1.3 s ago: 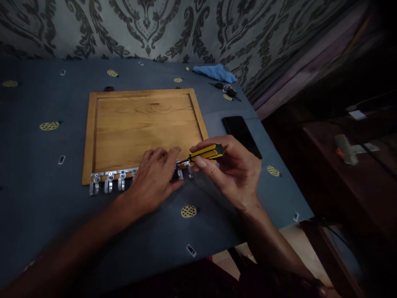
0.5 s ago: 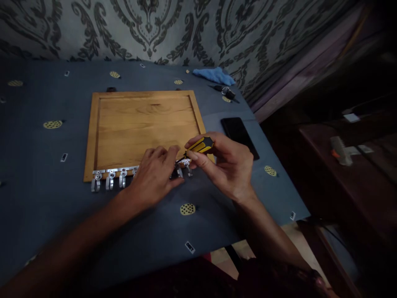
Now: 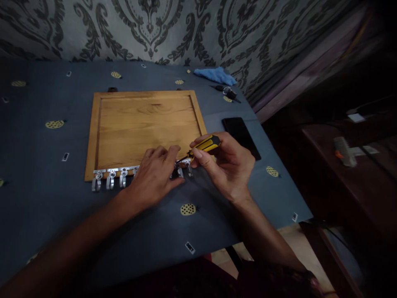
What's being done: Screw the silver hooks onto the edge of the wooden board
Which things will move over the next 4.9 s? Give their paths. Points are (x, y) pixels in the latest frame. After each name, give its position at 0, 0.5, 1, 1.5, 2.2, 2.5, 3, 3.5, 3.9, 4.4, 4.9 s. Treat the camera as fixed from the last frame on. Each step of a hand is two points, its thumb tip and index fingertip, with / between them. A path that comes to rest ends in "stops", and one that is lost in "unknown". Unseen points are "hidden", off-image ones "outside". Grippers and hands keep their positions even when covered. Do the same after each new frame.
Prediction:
yellow and black screwdriver: (200, 148) (201, 150) (205, 147) (202, 147) (200, 147) (208, 148) (203, 149) (210, 148) (209, 150) (205, 151) (204, 153)
right hand: (191, 150)/(192, 148) (187, 152)/(199, 154) (200, 149)/(201, 152) (193, 151)/(198, 154) (185, 153)/(190, 146) (196, 149)/(198, 147) (191, 153)/(193, 146) (199, 151)/(201, 147) (197, 153)/(199, 149) (190, 155)/(195, 150) (187, 160)/(197, 161)

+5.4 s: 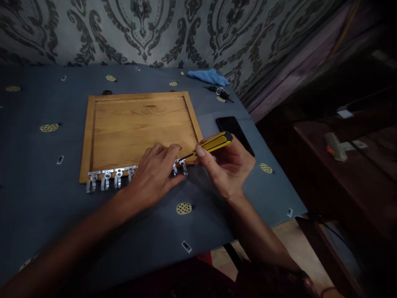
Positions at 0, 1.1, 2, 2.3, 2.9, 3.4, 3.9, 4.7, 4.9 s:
yellow and black screwdriver: (207, 147) (203, 146) (206, 147) (205, 146) (207, 147) (184, 150) (178, 151) stops
left hand: (180, 174)/(182, 154) (184, 173)/(187, 155) (185, 173)/(187, 155) (185, 173)/(187, 155) (164, 166)/(163, 151) (163, 178)/(164, 156) (166, 178)/(165, 159) (166, 178)/(164, 159) (165, 178)/(164, 156)
right hand: (192, 150)/(200, 149) (188, 148)/(201, 156) (192, 149)/(201, 155) (189, 150)/(202, 155) (193, 146)/(198, 149) (173, 152)/(181, 156) (166, 155)/(175, 159) (165, 153)/(176, 159) (168, 154)/(176, 159)

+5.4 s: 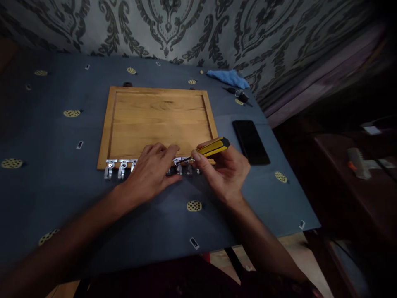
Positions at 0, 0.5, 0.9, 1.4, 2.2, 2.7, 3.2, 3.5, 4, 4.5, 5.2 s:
yellow and black screwdriver: (206, 151) (202, 153) (213, 149) (197, 147) (184, 148) (192, 152) (199, 149) (195, 149) (189, 154) (196, 151) (189, 150)
left hand: (179, 175)/(180, 151) (179, 174)/(180, 152) (178, 177)/(178, 150) (169, 175)/(172, 151) stops
right hand: (191, 153)/(200, 159) (187, 154)/(197, 162) (198, 151)/(202, 152) (182, 150)/(192, 156) (170, 152)/(176, 156) (179, 155)/(181, 156) (184, 153)/(185, 154) (180, 152)/(183, 153) (174, 158)/(177, 157) (179, 154)/(184, 153) (174, 154)/(175, 153)

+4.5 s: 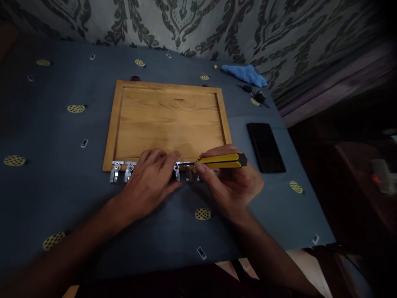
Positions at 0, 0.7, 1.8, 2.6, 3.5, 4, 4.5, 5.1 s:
yellow and black screwdriver: (214, 161) (206, 160) (200, 155) (217, 161) (189, 155) (187, 154) (191, 157) (192, 159)
left hand: (178, 178)/(181, 158) (178, 178)/(182, 157) (179, 178)/(182, 157) (172, 182)/(174, 153) (167, 181)/(168, 157) stops
right hand: (194, 163)/(200, 162) (187, 163)/(189, 162) (187, 160)/(187, 161) (199, 163)/(199, 163) (177, 157)/(181, 159) (172, 156)/(182, 163) (175, 157)/(181, 161) (175, 160)/(182, 165)

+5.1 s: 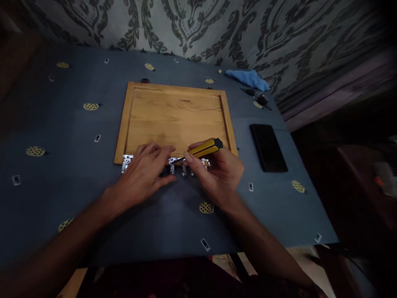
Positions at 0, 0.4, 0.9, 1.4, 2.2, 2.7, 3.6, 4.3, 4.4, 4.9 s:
yellow and black screwdriver: (200, 151) (194, 153) (193, 154) (206, 150) (214, 149) (217, 151) (214, 147) (186, 147) (185, 147) (182, 148)
left hand: (174, 175)/(175, 153) (175, 175)/(175, 157) (176, 175)/(173, 160) (175, 175)/(173, 162) (176, 176)/(173, 162) (176, 177)/(173, 163) (166, 175)/(168, 144) (165, 174)/(167, 148) stops
right hand: (184, 152)/(190, 157) (179, 159)/(184, 150) (177, 159)/(186, 164) (189, 154)/(190, 156) (194, 151)/(198, 154) (201, 151)/(204, 154) (194, 149)/(198, 149) (172, 150)/(178, 151) (171, 151)/(176, 151) (169, 151)/(176, 155)

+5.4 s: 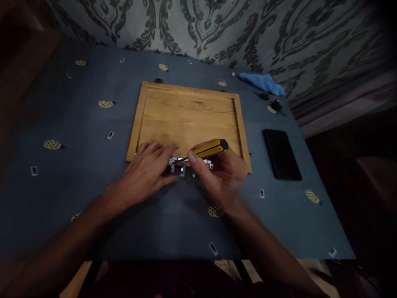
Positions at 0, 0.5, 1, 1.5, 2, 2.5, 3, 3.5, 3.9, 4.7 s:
yellow and black screwdriver: (203, 151) (196, 153) (210, 148) (195, 145) (187, 145) (179, 144) (186, 144) (183, 144) (175, 145) (172, 144)
left hand: (175, 175)/(178, 151) (176, 174)/(178, 151) (176, 177)/(177, 148) (162, 178)/(167, 146) (161, 174)/(166, 150) (163, 173)/(166, 150) stops
right hand: (187, 154)/(192, 155) (177, 155)/(192, 163) (192, 150)/(197, 155) (181, 149)/(184, 142) (173, 149)/(177, 145) (167, 149)/(172, 151) (172, 149)/(179, 152) (169, 150)/(176, 153) (164, 150)/(170, 157) (161, 151)/(166, 152)

